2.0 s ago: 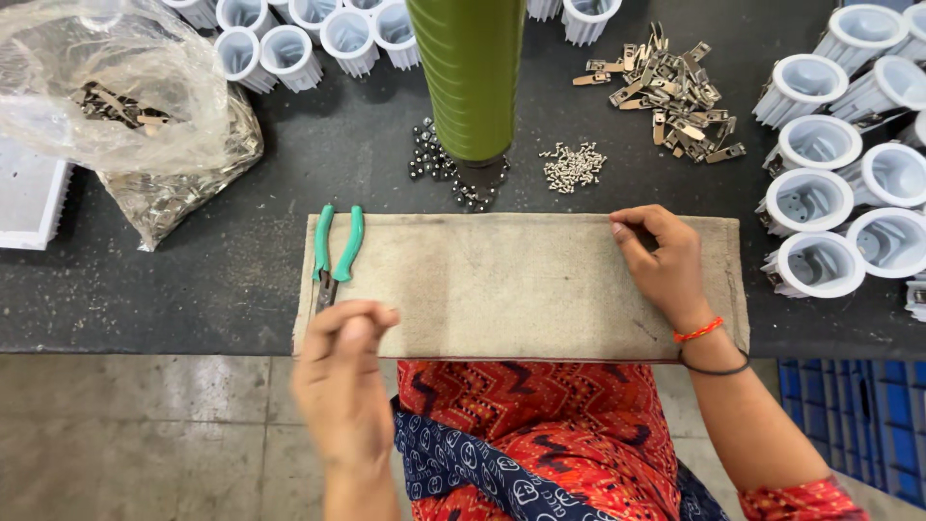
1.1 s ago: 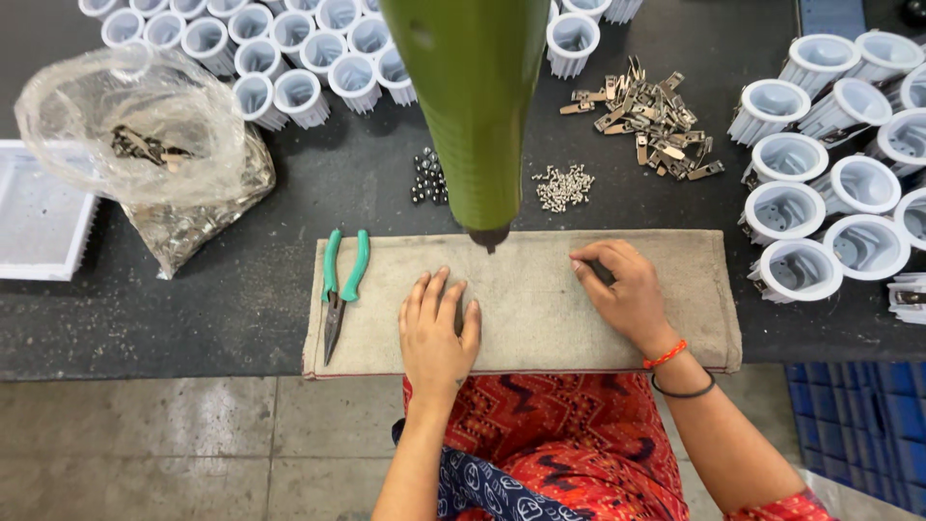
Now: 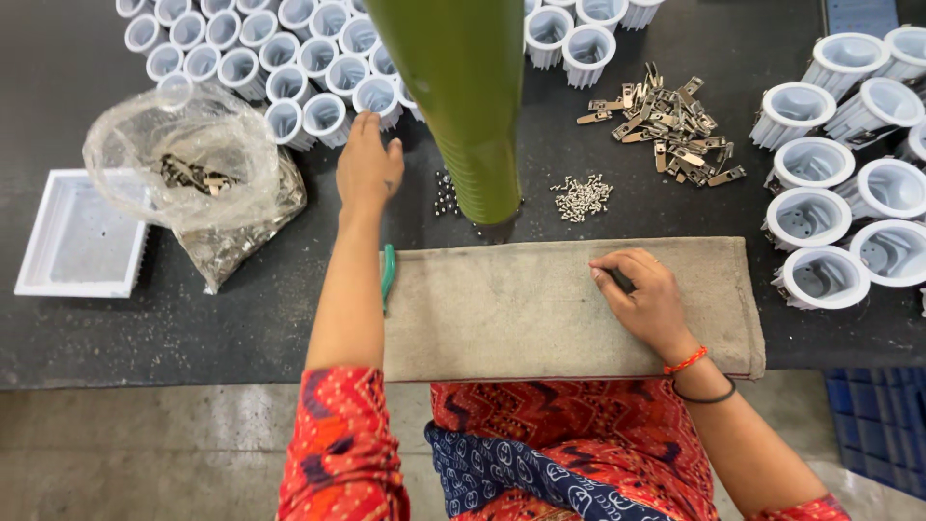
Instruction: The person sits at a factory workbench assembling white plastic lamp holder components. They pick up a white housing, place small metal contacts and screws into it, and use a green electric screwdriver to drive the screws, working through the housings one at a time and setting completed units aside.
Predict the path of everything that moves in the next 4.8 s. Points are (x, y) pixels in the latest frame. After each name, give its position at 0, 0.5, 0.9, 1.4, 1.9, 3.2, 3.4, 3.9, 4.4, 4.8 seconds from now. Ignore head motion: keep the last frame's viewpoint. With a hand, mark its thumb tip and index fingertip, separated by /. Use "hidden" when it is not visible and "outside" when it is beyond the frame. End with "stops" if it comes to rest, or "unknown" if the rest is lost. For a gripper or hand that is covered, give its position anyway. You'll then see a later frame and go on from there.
white plastic lamp housing: (378, 101) (370, 146) (513, 301) (519, 311) (520, 318) (500, 316) (498, 317) (499, 333) (493, 339) (497, 348)
green electric screwdriver: (463, 94) (463, 94) (463, 94) (463, 94) (463, 94) (664, 186) (648, 197) (664, 202) (635, 218) (606, 209)
left hand: (402, 132)/(379, 101) (363, 130)/(361, 134) (479, 292)/(497, 295) (505, 330)/(490, 299) (552, 334)/(507, 290) (539, 332)/(490, 285) (537, 333)/(488, 287) (538, 348)/(487, 299) (538, 353)/(486, 302) (539, 358)/(488, 308)
right hand: (597, 272)/(599, 264) (595, 285)/(597, 278) (600, 278)/(603, 270) (606, 281)/(607, 272) (606, 234)/(598, 183) (508, 268)/(527, 233) (497, 272)/(520, 237) (495, 282)/(519, 250) (477, 295)/(502, 263) (474, 300)/(495, 277)

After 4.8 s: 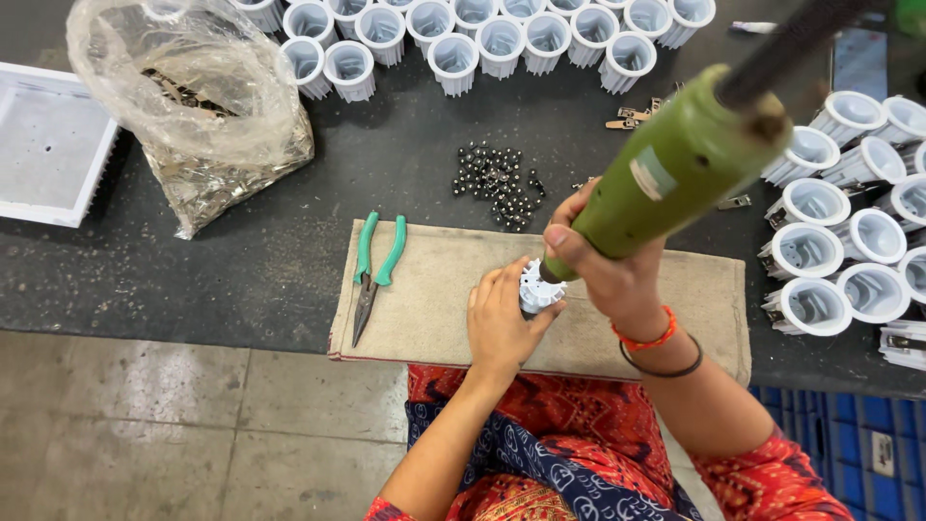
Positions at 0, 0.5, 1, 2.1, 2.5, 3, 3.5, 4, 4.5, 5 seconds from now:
green electric screwdriver: (663, 174) (819, 153) (849, 162) (805, 163) (794, 160) (793, 164) (787, 164) (779, 170) (728, 157) (708, 156)
left hand: (563, 306)/(524, 258) (510, 229)/(496, 221) (502, 219)/(495, 212) (551, 285)/(549, 273) (545, 286)/(543, 275) (551, 279)/(543, 271) (544, 285)/(540, 272) (542, 293)/(540, 282) (535, 296)/(532, 290) (531, 287)/(530, 283)
right hand: (557, 230)/(578, 212) (690, 234)/(715, 211) (717, 245)/(742, 219) (666, 247)/(687, 227) (656, 246)/(676, 227) (652, 253)/(675, 231) (648, 251)/(671, 229) (637, 255)/(660, 233) (595, 223)/(616, 207) (570, 225)/(589, 211)

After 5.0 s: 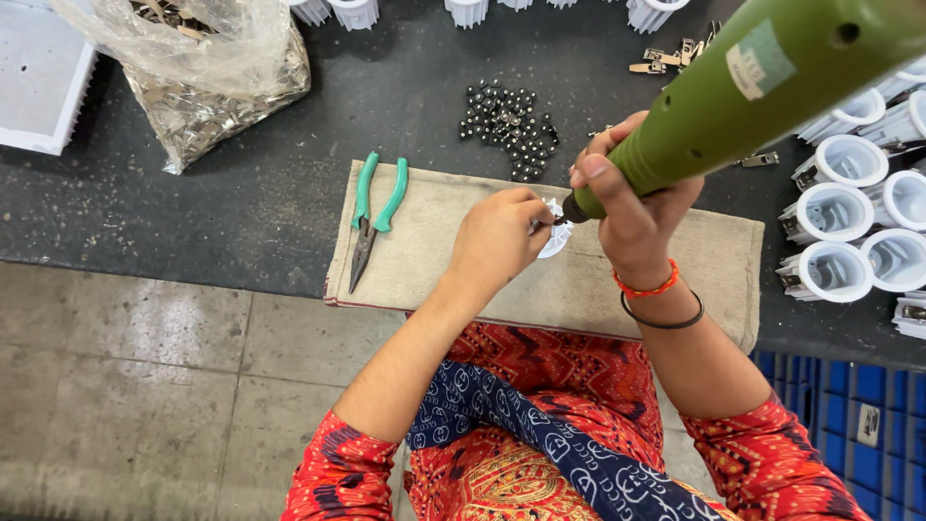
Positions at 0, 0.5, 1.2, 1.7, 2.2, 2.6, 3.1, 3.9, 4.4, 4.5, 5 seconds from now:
white plastic lamp housing: (553, 232) (552, 229) (552, 223) (549, 230) (544, 229) (544, 229) (543, 227) (553, 226) (568, 227) stops
green electric screwdriver: (735, 94) (742, 89) (736, 89) (720, 102) (735, 88) (719, 83) (723, 97) (751, 60) (803, 83) (800, 88) (788, 96)
left hand: (545, 226)/(544, 223) (546, 224)/(543, 221) (549, 219)/(543, 215) (546, 227)/(539, 225) (564, 253)/(532, 201) (567, 252)/(533, 203) (569, 250)/(532, 201) (572, 248)/(538, 199) (595, 244)/(554, 195) stops
right hand: (594, 157)/(614, 144) (596, 154)/(617, 143) (594, 149)/(617, 134) (579, 159)/(601, 147) (595, 148)/(622, 132) (585, 147)/(610, 131) (593, 153)/(625, 130) (628, 143)/(646, 84) (662, 129)/(702, 93) (659, 134)/(699, 103) (644, 144)/(682, 118)

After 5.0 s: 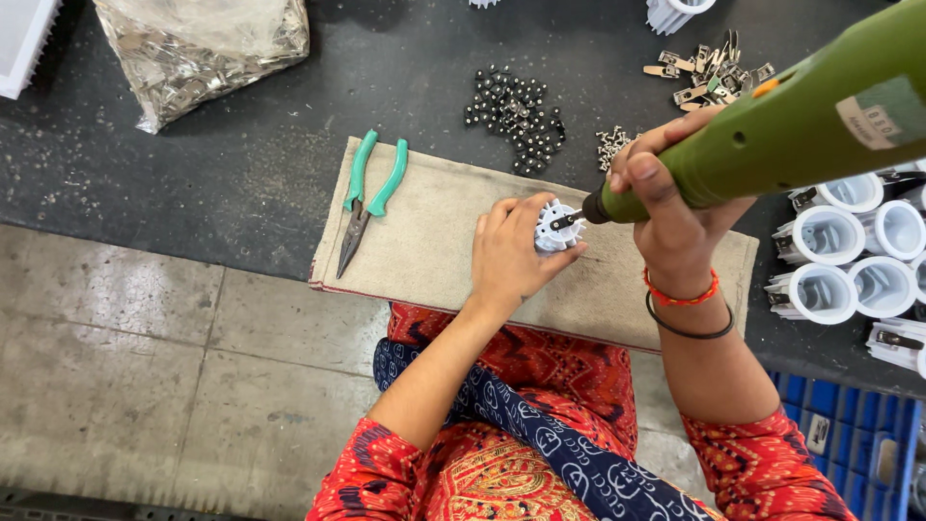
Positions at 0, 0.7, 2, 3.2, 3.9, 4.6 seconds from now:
white plastic lamp housing: (558, 227) (553, 222) (662, 345) (615, 280) (614, 274) (596, 296)
green electric screwdriver: (778, 127) (773, 102) outside stops
small black clamp with screws: (561, 223) (559, 216) (673, 329) (571, 291) hidden hidden
left hand: (582, 248)/(549, 197) (578, 242)/(548, 194) (713, 401)/(659, 286) (649, 305)/(611, 235) (605, 288)/(594, 256) (637, 333)/(605, 258)
right hand: (639, 159)/(677, 137) (621, 151)/(663, 130) (894, 294)/outside (913, 342)/outside (622, 315)/(627, 270) (628, 276)/(622, 255)

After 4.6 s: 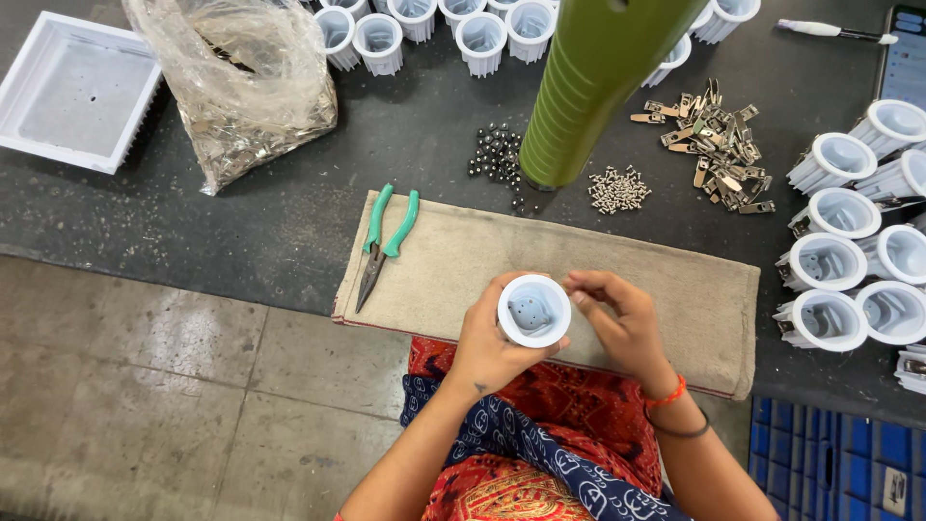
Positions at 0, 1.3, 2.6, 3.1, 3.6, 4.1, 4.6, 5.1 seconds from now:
white plastic lamp housing: (534, 311) (550, 316) (561, 328) stops
left hand: (567, 343)/(541, 279) (579, 344)/(556, 271) (580, 358)/(572, 286) stops

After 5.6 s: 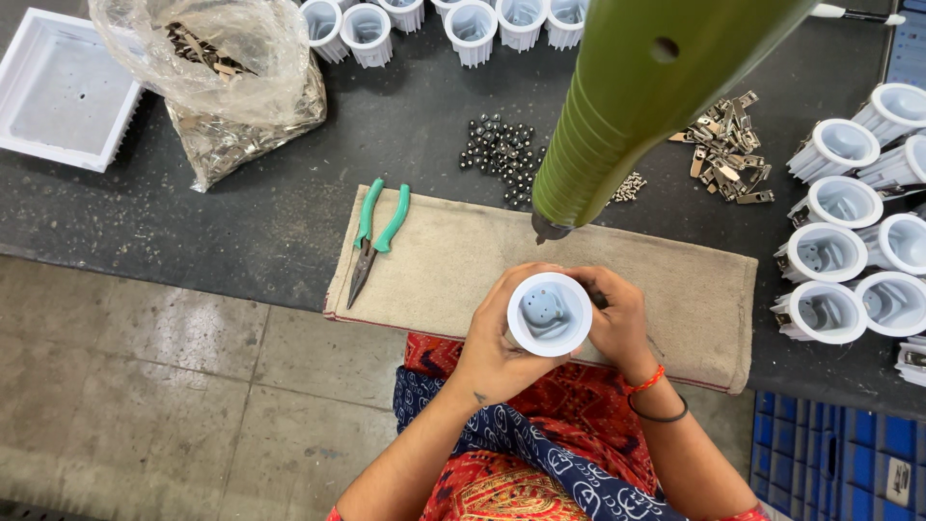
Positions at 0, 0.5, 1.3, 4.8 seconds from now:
white plastic lamp housing: (548, 314) (544, 309) (541, 375) (536, 267)
left hand: (573, 349)/(555, 272) (575, 350)/(560, 280) (500, 442)/(583, 373) (303, 255)/(212, 169)
right hand: (570, 290)/(568, 274) (571, 286)/(568, 272) (569, 283)/(570, 274) (590, 276)/(590, 269)

